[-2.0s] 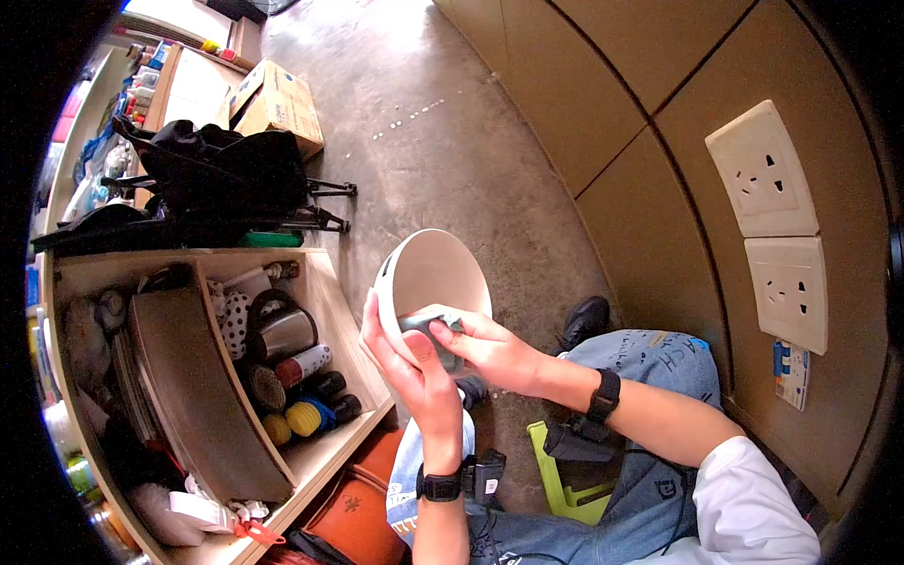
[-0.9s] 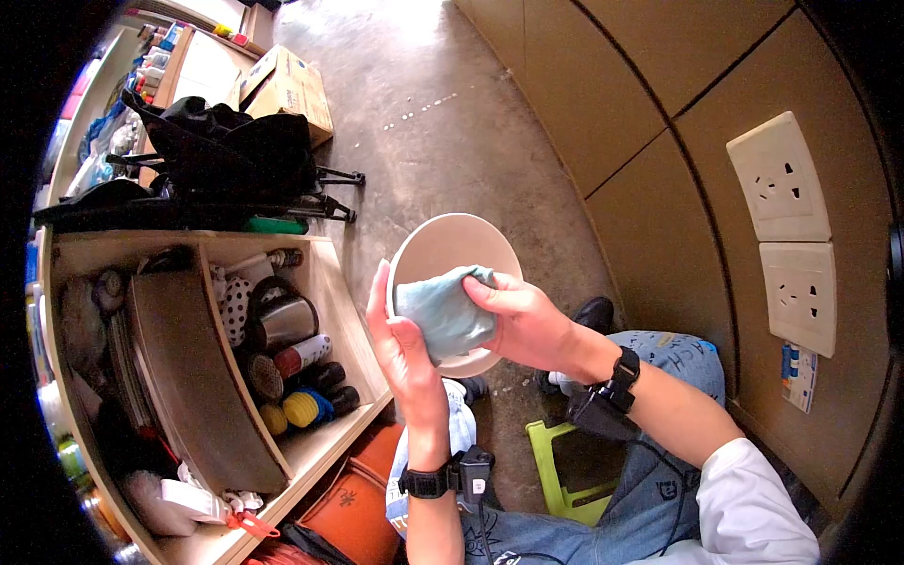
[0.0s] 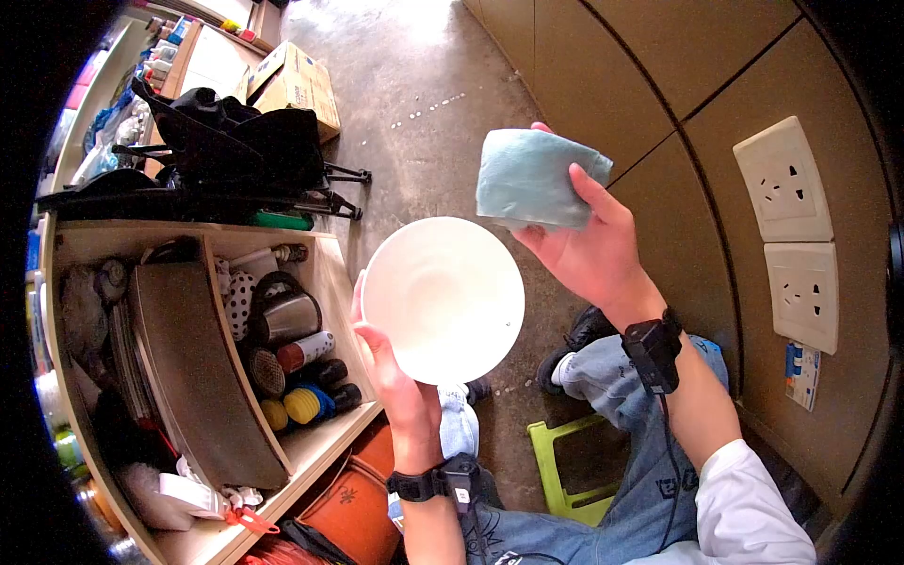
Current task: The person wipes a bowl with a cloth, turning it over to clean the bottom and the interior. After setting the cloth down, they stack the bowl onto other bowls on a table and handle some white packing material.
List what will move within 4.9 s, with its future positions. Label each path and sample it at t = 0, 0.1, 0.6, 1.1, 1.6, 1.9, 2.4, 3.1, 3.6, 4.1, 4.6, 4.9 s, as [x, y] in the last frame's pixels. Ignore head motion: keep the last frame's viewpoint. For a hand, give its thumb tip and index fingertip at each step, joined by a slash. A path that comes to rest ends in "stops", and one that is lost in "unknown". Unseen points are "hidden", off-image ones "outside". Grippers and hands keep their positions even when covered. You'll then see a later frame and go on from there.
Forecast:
white ceramic bowl: [442, 299] [434, 301] [441, 308] [454, 307] [457, 303] [441, 297] [472, 295] [471, 279] [455, 294] [446, 304] [457, 325] [452, 320]
folded light blue cloth: [537, 179] [541, 179] [521, 191] [488, 226] [507, 204] [493, 219] [477, 256] [454, 309] [462, 348] [490, 343] [455, 282] [459, 286]
left hand: [351, 320]/[369, 274] [344, 323]/[364, 279] [413, 352]/[371, 292] [425, 354]/[386, 282] [431, 356]/[398, 287] [431, 345]/[390, 290] [458, 307]/[408, 274] [400, 307]/[404, 271] [372, 318]/[385, 272] [378, 308]/[387, 270] [387, 301]/[417, 278] [406, 299]/[406, 271]
right hand: [578, 159]/[528, 126] [571, 164]/[529, 126] [533, 178]/[510, 155] [485, 230]/[462, 196] [509, 207]/[490, 167] [495, 225]/[483, 188] [475, 254]/[465, 222] [459, 322]/[414, 290] [492, 348]/[434, 352] [519, 327]/[466, 339] [494, 310]/[453, 304] [491, 307]/[458, 296]

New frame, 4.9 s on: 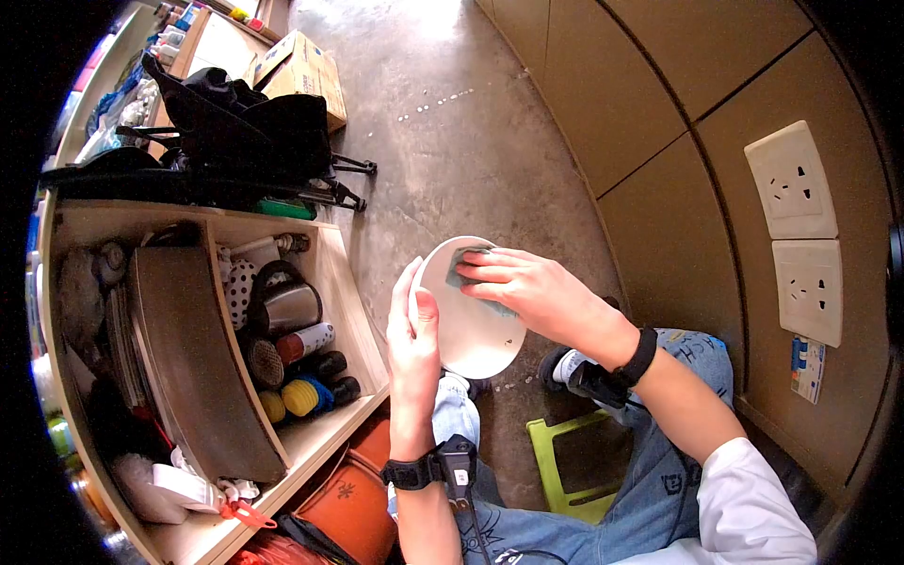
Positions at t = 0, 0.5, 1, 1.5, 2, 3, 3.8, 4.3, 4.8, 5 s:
white ceramic bowl: [466, 308] [473, 309] [476, 314] [466, 310] [438, 299] [431, 313] [477, 307] stops
folded light blue cloth: [473, 275] [490, 296] [499, 313] [502, 325] [517, 270] [527, 193] [542, 232] [543, 228] [536, 223] [534, 224]
left hand: [422, 285]/[419, 258] [449, 288]/[431, 259] [456, 291]/[438, 262] [440, 288]/[424, 261] [393, 284]/[386, 256] [346, 294]/[402, 260] [394, 282]/[450, 262] [394, 281]/[450, 259] [384, 282]/[439, 258] [382, 284]/[437, 260]
right hand: [504, 297]/[472, 285] [519, 313]/[491, 309] [522, 322]/[505, 326] [524, 325]/[506, 326] [541, 277]/[519, 265] [603, 149]/[523, 132] [550, 212]/[496, 177] [549, 197]/[488, 190] [545, 212]/[483, 187] [537, 241]/[482, 195]

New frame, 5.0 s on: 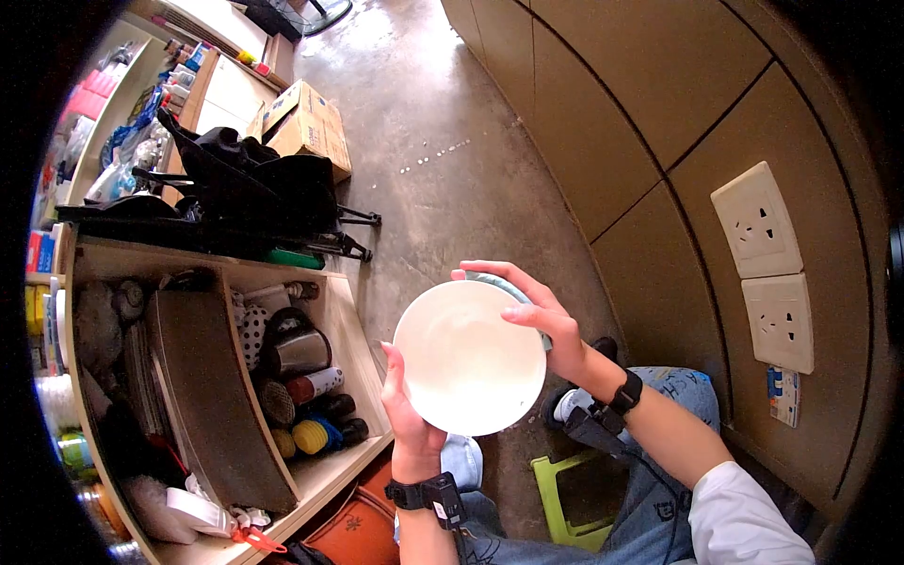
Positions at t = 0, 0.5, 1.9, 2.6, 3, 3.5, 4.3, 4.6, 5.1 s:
folded light blue cloth: [510, 290] [511, 290] [512, 287] [523, 302] [521, 303] [512, 301] [519, 302] [515, 296] [513, 293]
right hand: [510, 306]/[466, 263] [512, 313]/[466, 268] [517, 304]/[468, 269] [519, 278]/[461, 265] [518, 278]/[457, 264] [510, 278]/[473, 269] [507, 278]/[461, 271] [508, 276]/[463, 272] [495, 302]/[463, 271]

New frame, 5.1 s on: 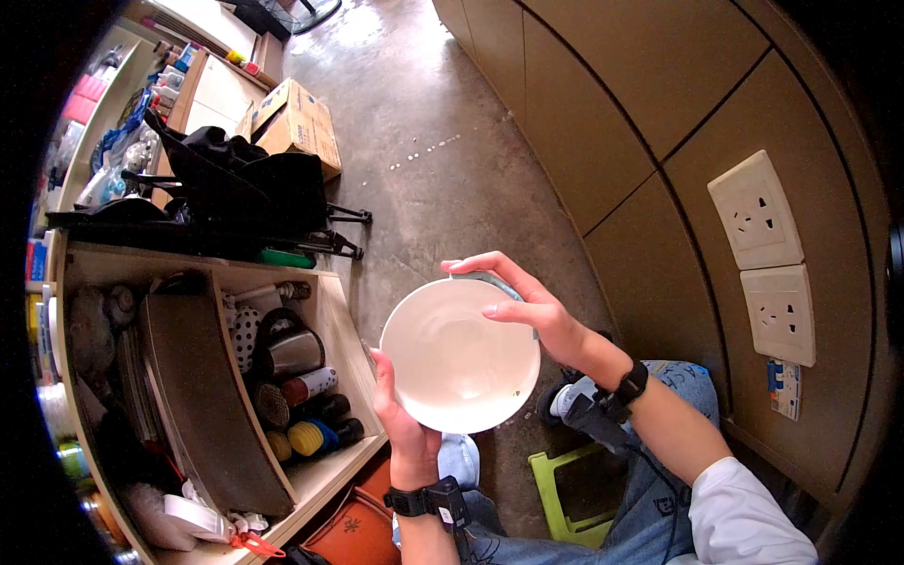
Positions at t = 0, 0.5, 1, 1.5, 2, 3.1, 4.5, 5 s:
white ceramic bowl: [459, 355] [469, 354] [469, 355] [470, 356] [470, 357] [467, 340] [455, 401] [467, 447]
folded light blue cloth: [506, 288] [513, 291] [510, 289] [476, 278] [491, 287] [500, 284] [468, 348] [464, 394]
left hand: [371, 347]/[417, 321] [374, 352]/[413, 321] [377, 354]/[411, 322] [383, 354]/[410, 310] [384, 345]/[413, 315] [425, 341]/[419, 305] [412, 379]/[401, 357] [431, 455]/[407, 417]
right hand: [488, 298]/[454, 266] [498, 261]/[456, 268] [496, 270]/[460, 273] [488, 261]/[453, 273] [474, 297]/[454, 274] [494, 284]/[476, 257] [457, 352]/[436, 328] [454, 402]/[436, 381]

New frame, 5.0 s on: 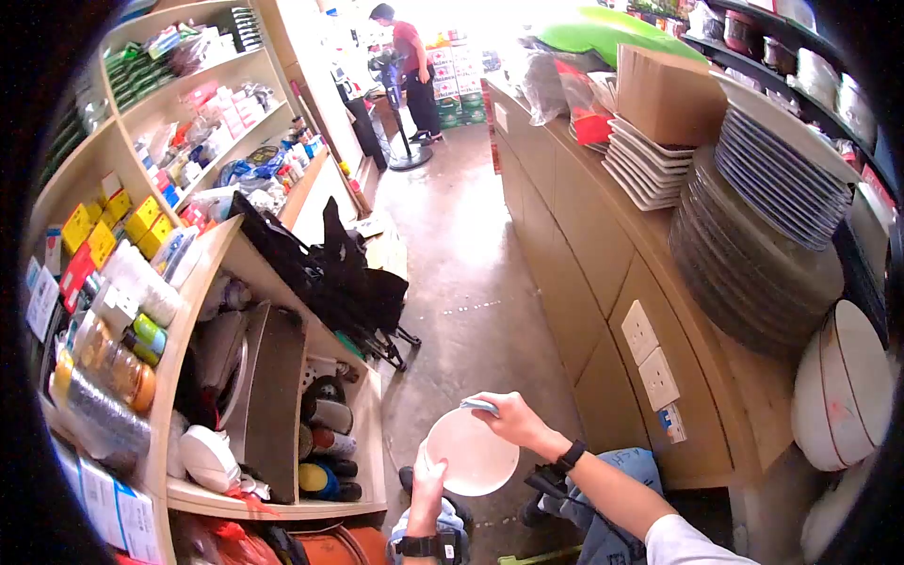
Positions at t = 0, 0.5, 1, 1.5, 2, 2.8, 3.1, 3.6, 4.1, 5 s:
white ceramic bowl: [472, 451] [457, 520] outside outside outside outside outside outside outside outside
folded light blue cloth: [482, 407] [478, 471] outside hidden hidden hidden hidden hidden outside hidden
left hand: [445, 459]/[437, 434] [423, 536]/[410, 507] outside outside outside outside outside outside outside outside
right hand: [476, 409]/[470, 398] [465, 479]/[460, 465] outside unknown

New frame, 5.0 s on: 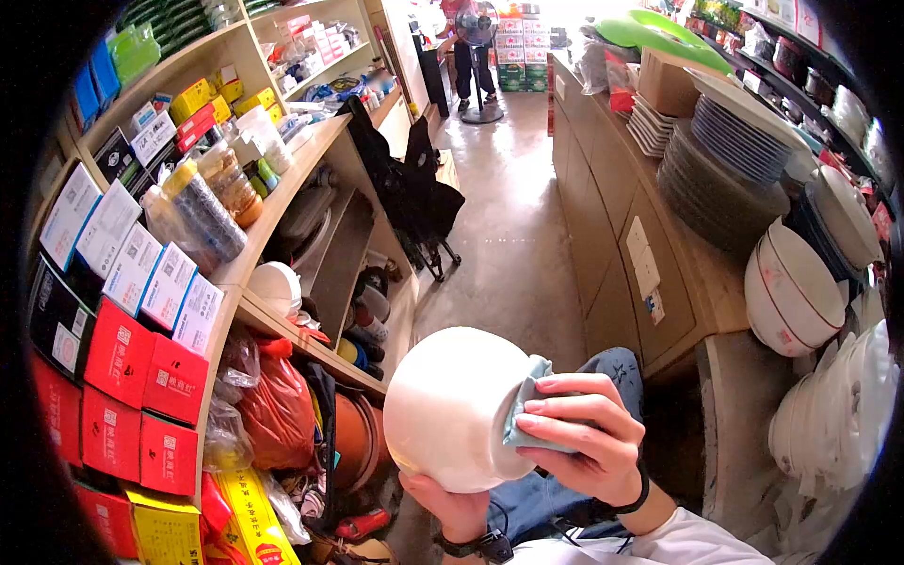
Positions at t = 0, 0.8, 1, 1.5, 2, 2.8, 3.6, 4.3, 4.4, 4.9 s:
white ceramic bowl: [459, 410] [467, 413] [461, 414] [468, 415] [530, 421] [580, 406] [806, 423] hidden hidden hidden
folded light blue cloth: [530, 407] [533, 459] [523, 485] [570, 414] [594, 375] hidden hidden [681, 453] [682, 454] [689, 450]
left hand: [390, 473]/[411, 415] [402, 484]/[409, 428] [389, 481]/[404, 430] [409, 482]/[401, 434] [543, 499]/[521, 479] [589, 478]/[583, 465] unknown
right hand: [517, 452]/[521, 420] [510, 480]/[517, 440] [513, 501]/[510, 463] [542, 421]/[552, 390] [622, 352]/[607, 338] [612, 405]/[591, 386] unknown

